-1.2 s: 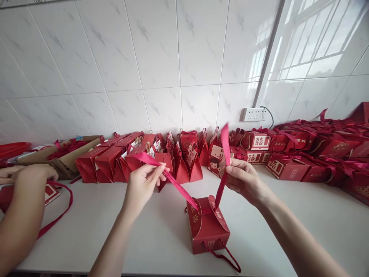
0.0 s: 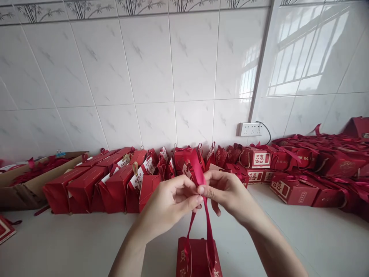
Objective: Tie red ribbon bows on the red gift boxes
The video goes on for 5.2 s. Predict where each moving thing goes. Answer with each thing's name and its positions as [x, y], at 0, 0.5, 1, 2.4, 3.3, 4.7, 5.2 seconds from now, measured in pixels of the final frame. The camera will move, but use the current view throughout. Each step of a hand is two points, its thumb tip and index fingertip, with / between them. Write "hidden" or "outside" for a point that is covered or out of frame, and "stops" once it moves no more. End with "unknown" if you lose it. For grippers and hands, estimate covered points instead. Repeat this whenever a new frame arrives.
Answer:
red satin ribbon: [202, 196] [207, 187] [208, 192] [210, 189] [214, 191] [198, 211] [203, 211]
left hand: [203, 197]/[197, 199] [190, 180]/[192, 192] [209, 193]/[206, 185] [207, 191]/[203, 202] [210, 194]/[217, 200] [196, 193]/[207, 194] [196, 194]/[211, 199]
right hand: [194, 189]/[197, 192] [202, 179]/[204, 189] [204, 183]/[203, 188] [211, 183]/[212, 186] [207, 192]/[215, 192] [201, 206]/[203, 196] [205, 206]/[193, 195]

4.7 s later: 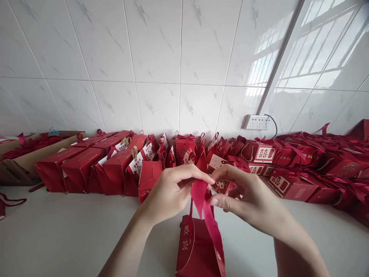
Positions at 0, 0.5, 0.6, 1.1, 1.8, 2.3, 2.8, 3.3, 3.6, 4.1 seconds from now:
red gift box with cord handle: [199, 248] [199, 248] [199, 248] [199, 248] [199, 248] [201, 257] stops
red satin ribbon: [205, 202] [210, 203] [209, 204] [201, 195] [209, 217] [204, 234] [202, 234] [202, 238] [203, 233] [202, 241]
left hand: [204, 183]/[217, 186] [204, 184]/[222, 191] [205, 187]/[223, 194] [184, 187]/[189, 184] [166, 210]/[165, 213] [147, 221]/[142, 228] [141, 225]/[137, 235] [136, 232]/[137, 241] [135, 249]/[130, 237] [182, 239]/[170, 256]
right hand: [208, 198]/[210, 187] [211, 197]/[198, 185] [209, 200]/[199, 193] [216, 186]/[222, 166] [257, 208]/[259, 190] [277, 234]/[276, 218] [280, 246]/[278, 229] [282, 263]/[279, 251] [275, 273]/[273, 258] [233, 257]/[236, 239]

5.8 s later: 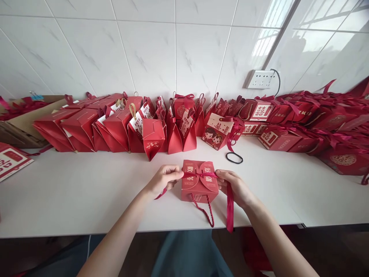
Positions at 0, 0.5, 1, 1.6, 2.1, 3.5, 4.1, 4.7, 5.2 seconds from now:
red gift box with cord handle: [199, 182] [199, 187] [199, 195] stops
red satin ribbon: [199, 175] [200, 183] [200, 191] [194, 189] [197, 179] [196, 185] [188, 189] [196, 181] [194, 182]
left hand: [186, 174]/[170, 179] [182, 183]/[167, 189] [182, 190]/[171, 204] [176, 190]/[172, 191] [187, 182]/[183, 189] [197, 179]/[187, 187] [177, 198]/[180, 190] [197, 167]/[197, 174] [189, 181]/[191, 187]
right hand: [215, 172]/[226, 182] [218, 179]/[225, 191] [226, 189]/[225, 205] [198, 177]/[198, 188] [202, 180]/[197, 182] [202, 184]/[204, 178] [200, 184]/[193, 185] [199, 185]/[193, 196] [201, 182]/[197, 185]

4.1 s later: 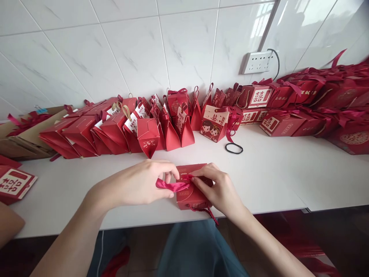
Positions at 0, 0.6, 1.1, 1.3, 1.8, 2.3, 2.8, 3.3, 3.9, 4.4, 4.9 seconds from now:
red satin ribbon: [182, 183] [190, 175] [188, 176] [189, 176] [192, 174] [195, 178] [193, 179] [196, 182] [197, 185] [197, 182] [195, 177]
left hand: [171, 192]/[175, 185] [190, 161]/[191, 168] [184, 175]/[187, 181] [189, 181]/[191, 182] [191, 172]/[192, 182] [189, 170]/[187, 187] [188, 172]/[183, 190] [183, 177]/[186, 182] [176, 191]/[171, 196] [183, 179]/[181, 180] [190, 178]/[192, 167]
right hand: [194, 177]/[188, 179] [193, 178]/[188, 190] [195, 175]/[191, 178] [196, 174]/[193, 177] [198, 174]/[196, 177] [205, 173]/[202, 176] [202, 181]/[196, 182] [214, 178]/[207, 184] [222, 179]/[228, 194] [206, 180]/[204, 183] [202, 162]/[200, 164]

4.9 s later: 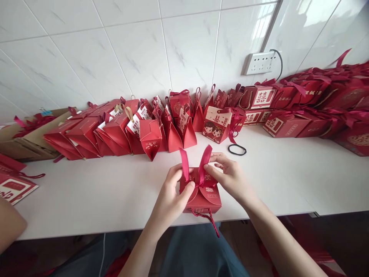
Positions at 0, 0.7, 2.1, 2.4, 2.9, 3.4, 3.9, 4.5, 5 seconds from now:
left hand: [193, 179]/[195, 169] [192, 182]/[191, 176] [183, 184]/[172, 169] [182, 185]/[167, 202] [186, 183]/[173, 200] [184, 183]/[174, 199] [180, 182]/[176, 189] [197, 183]/[196, 188] [197, 184]/[201, 179]
right hand: [205, 164]/[203, 165] [175, 171]/[185, 174] [209, 183]/[222, 198] [207, 182]/[218, 193] [206, 185]/[219, 198] [211, 184]/[221, 196] [215, 172]/[216, 180] [193, 162]/[199, 169] [210, 157]/[219, 169]

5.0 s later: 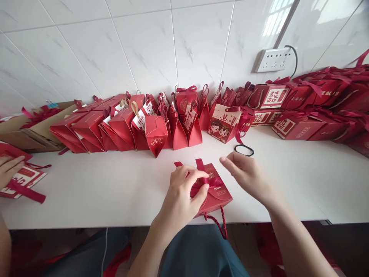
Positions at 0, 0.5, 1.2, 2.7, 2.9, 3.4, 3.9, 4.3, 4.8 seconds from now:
red gift box with cord handle: [209, 191] [207, 191] [208, 190] [205, 195] [205, 196] [207, 196] [206, 196] [204, 196] [205, 200]
red satin ribbon: [206, 181] [207, 183] [207, 182] [204, 191] [203, 191] [203, 192] [204, 193] [202, 192] [204, 196]
left hand: [203, 184]/[208, 179] [201, 182]/[207, 183] [202, 182]/[207, 184] [189, 190]/[182, 203] [188, 189]/[182, 203] [189, 189]/[184, 204] [187, 189]/[180, 204] [185, 192]/[173, 211] [192, 199]/[179, 215]
right hand: [218, 157]/[226, 169] [216, 190]/[222, 189] [213, 178]/[225, 193] [223, 195]/[228, 204] [221, 193]/[225, 202] [224, 195]/[229, 205] [221, 189]/[225, 199] [222, 184]/[235, 204] [218, 189]/[232, 202]

